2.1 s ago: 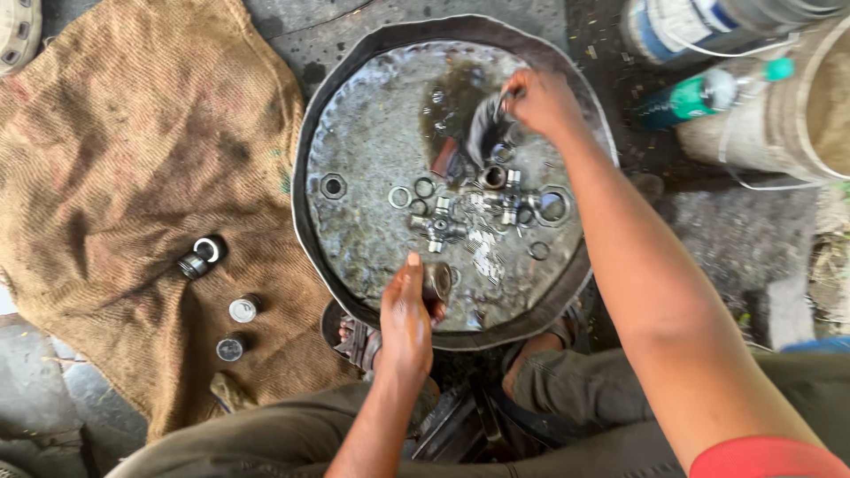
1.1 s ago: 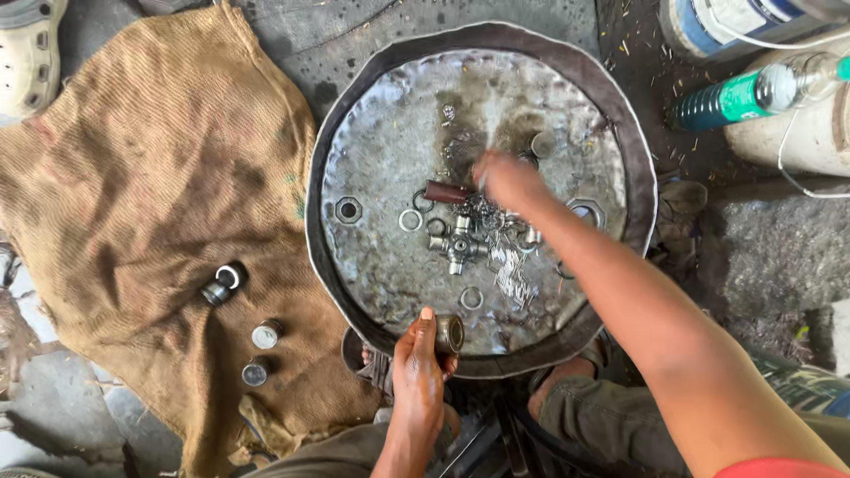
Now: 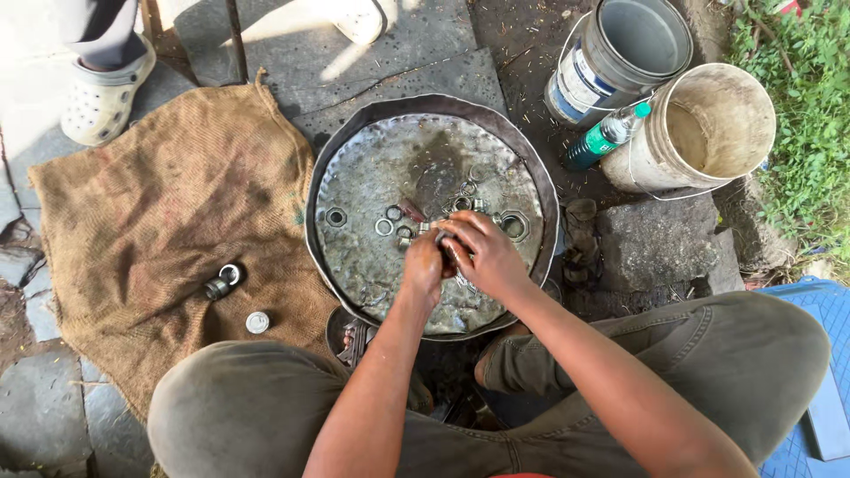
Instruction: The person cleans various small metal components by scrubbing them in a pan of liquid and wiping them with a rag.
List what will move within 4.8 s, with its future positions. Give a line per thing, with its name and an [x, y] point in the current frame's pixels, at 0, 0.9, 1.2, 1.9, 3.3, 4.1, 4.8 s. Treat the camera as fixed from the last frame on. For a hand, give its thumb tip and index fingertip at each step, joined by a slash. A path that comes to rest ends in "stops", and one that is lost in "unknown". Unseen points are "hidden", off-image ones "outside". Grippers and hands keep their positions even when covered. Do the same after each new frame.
small gray rag: [450, 239] [460, 213] [439, 217] [457, 155] [443, 210] [465, 255] [473, 267]
left hand: [436, 227]/[449, 237] [425, 221]/[442, 237] [421, 223]/[440, 237] [412, 220]/[432, 234] [427, 208]/[440, 221] [449, 207]/[439, 224] [449, 217]/[456, 229]
right hand: [448, 243]/[444, 224] [454, 221]/[466, 221] [438, 226]/[451, 224] [456, 160]/[454, 139] [439, 216]/[442, 206] [466, 250]/[461, 250] [466, 272]/[464, 264]

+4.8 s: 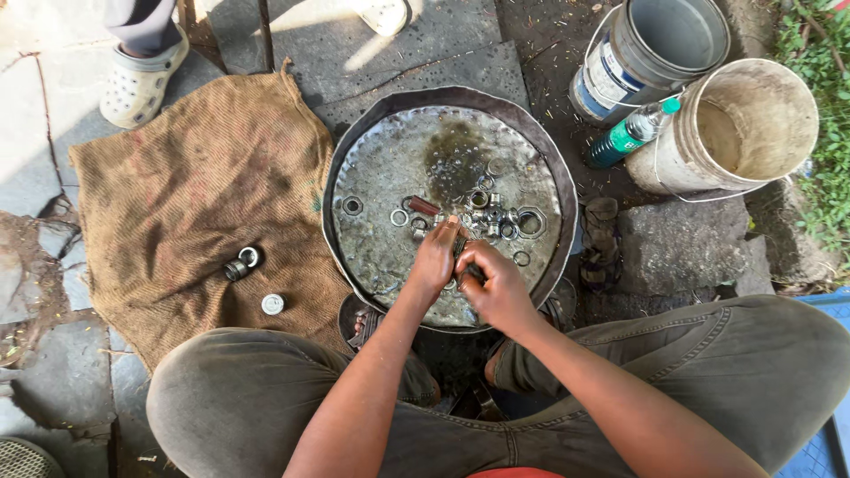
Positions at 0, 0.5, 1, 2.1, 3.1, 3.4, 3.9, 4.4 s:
cylindrical metal bearing cup: [460, 247] [470, 255] [464, 260] [473, 257] [474, 255] [468, 258] [458, 252] [434, 240]
small gray rag: [473, 271] [484, 266] [476, 280] [484, 272] [479, 255] [475, 261] [470, 255] [521, 216]
left hand: [452, 219]/[461, 231] [462, 231]/[466, 239] [458, 228]/[468, 235] [467, 242]/[466, 251] [468, 243]/[468, 229] [467, 238]/[458, 263] [447, 233]/[466, 228] [413, 230]/[440, 221]
right hand: [465, 276]/[464, 268] [478, 272]/[480, 267] [477, 275]/[480, 269] [480, 264]/[480, 259] [477, 258]/[477, 248] [482, 258]/[481, 249] [470, 249]/[466, 266] [513, 223]/[506, 201]

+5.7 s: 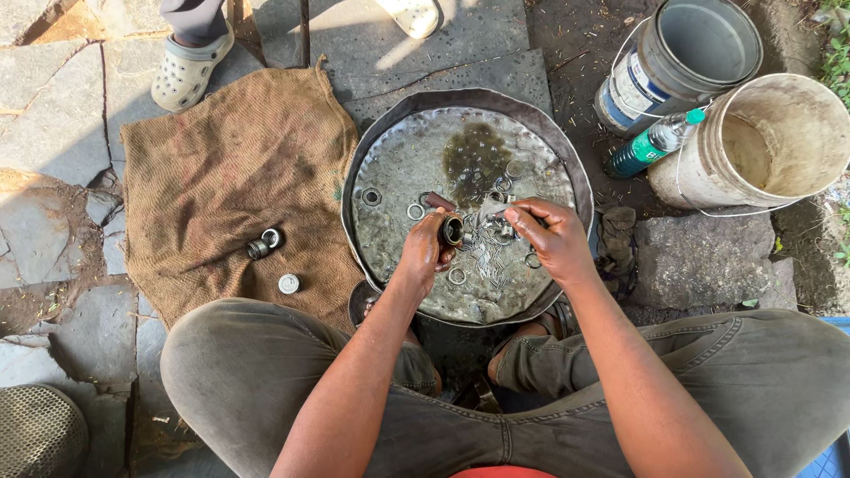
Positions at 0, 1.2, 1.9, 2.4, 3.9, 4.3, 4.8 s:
cylindrical metal bearing cup: [453, 231] [471, 228] [455, 233] [461, 241] [478, 249] [469, 245] [477, 231]
small gray rag: [511, 219] [477, 267] [467, 238] [472, 239] [488, 271] [478, 240] [481, 244]
left hand: [439, 210]/[456, 223] [464, 212]/[476, 209] [447, 201]/[458, 232] [452, 210]/[457, 241] [470, 238]/[475, 226] [464, 215]/[466, 236] [473, 221]/[474, 214]
right hand: [510, 214]/[507, 210] [473, 242]/[466, 240] [473, 250]/[462, 234] [474, 257]/[462, 245] [485, 255]/[483, 267] [488, 238]/[484, 229] [478, 235]/[474, 237]

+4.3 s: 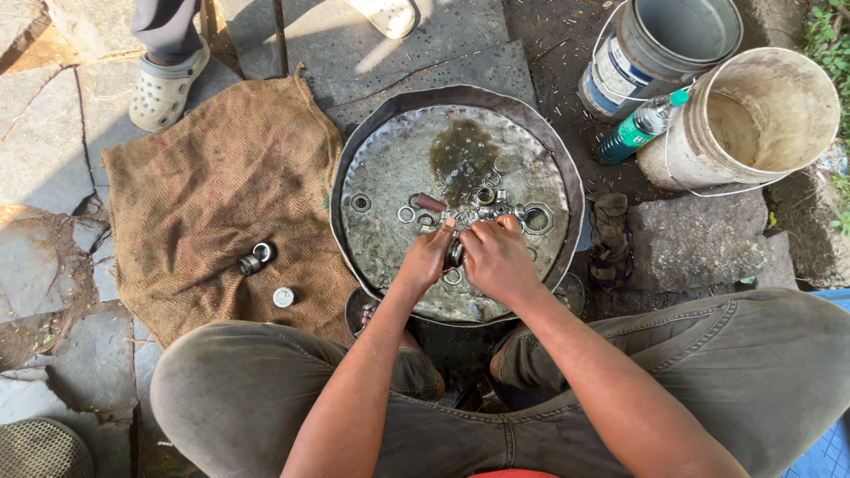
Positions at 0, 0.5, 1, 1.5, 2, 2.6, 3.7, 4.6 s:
cylindrical metal bearing cup: [454, 251] [461, 238] [457, 238] [425, 232] [438, 229] [437, 241] [454, 255] [501, 265]
small gray rag: [462, 247] [466, 248] [476, 263] [467, 153] [423, 166] [450, 168] [468, 254] hidden
left hand: [447, 221]/[451, 241] [455, 229]/[456, 221] [450, 249]/[462, 226] [428, 237]/[427, 225] [437, 232]/[437, 220] [437, 244]/[436, 233] [451, 234]/[467, 244] [518, 261]/[512, 266]
right hand: [472, 245]/[467, 236] [463, 240]/[459, 242] [470, 241]/[462, 240] [479, 164]/[474, 145] [428, 187]/[415, 172] [445, 198]/[442, 187] [479, 259]/[460, 261] [543, 259]/[530, 264]

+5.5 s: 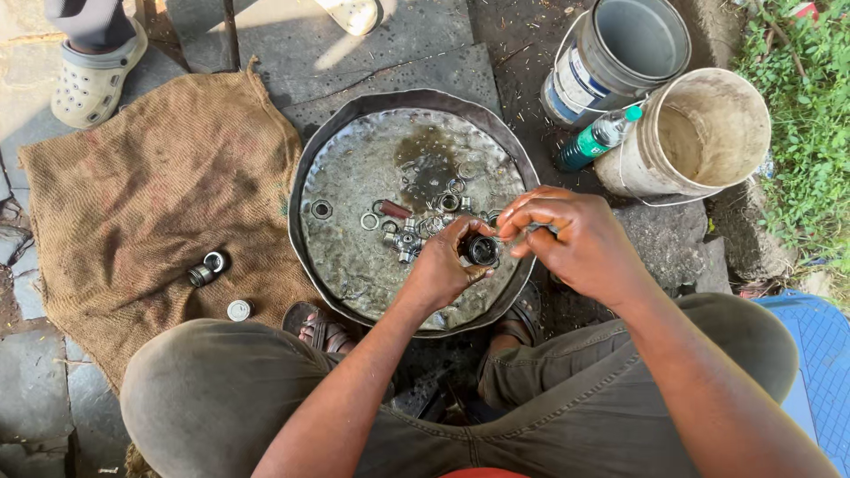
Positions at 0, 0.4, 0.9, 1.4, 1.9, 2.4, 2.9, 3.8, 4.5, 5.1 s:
cylindrical metal bearing cup: [481, 248] [475, 229] [463, 220] [452, 244] [459, 251] [474, 254] [471, 254] [493, 215] [464, 222] [470, 222]
small gray rag: [538, 230] [507, 228] [525, 214] [486, 247] stops
left hand: [494, 274]/[484, 233] [484, 255]/[475, 210] [479, 241]/[467, 205] [444, 218]/[458, 236] [447, 217]/[464, 254] [462, 225]/[476, 257] [454, 224]/[475, 254] [458, 215]/[447, 204] [455, 221]/[463, 214] [454, 222]/[466, 222]
right hand: [531, 238]/[509, 235] [487, 259]/[477, 236] [499, 246]/[501, 238] [481, 262]/[472, 240] [460, 274]/[463, 235] [468, 271]/[464, 234] [469, 247]/[466, 244] [480, 231]/[483, 199] [471, 240]/[464, 205] [480, 230]/[471, 204]

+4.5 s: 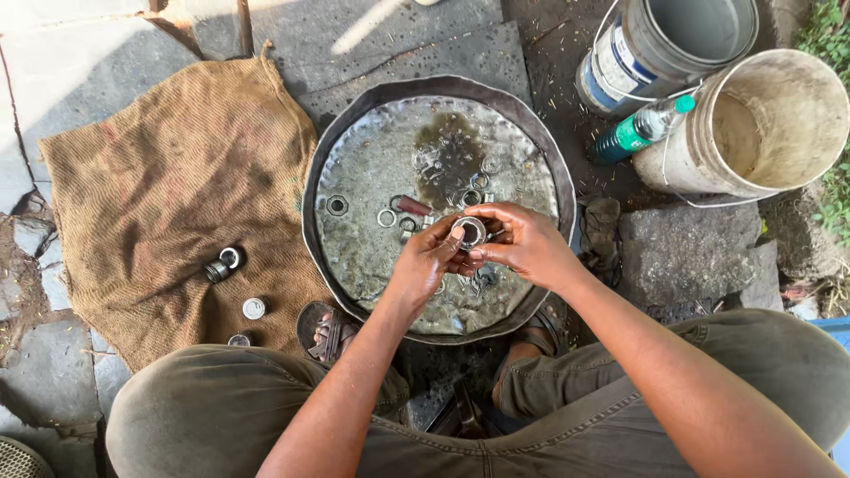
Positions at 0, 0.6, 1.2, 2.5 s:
cylindrical metal bearing cup: [469, 232] [476, 232] [440, 229] [475, 236]
left hand: [459, 231]/[470, 221] [458, 232]/[473, 229] [417, 201]/[444, 229] [449, 218]/[465, 209]
right hand: [475, 254]/[468, 215] [485, 243]/[477, 213] [476, 267]/[472, 263] [475, 265]/[473, 241]

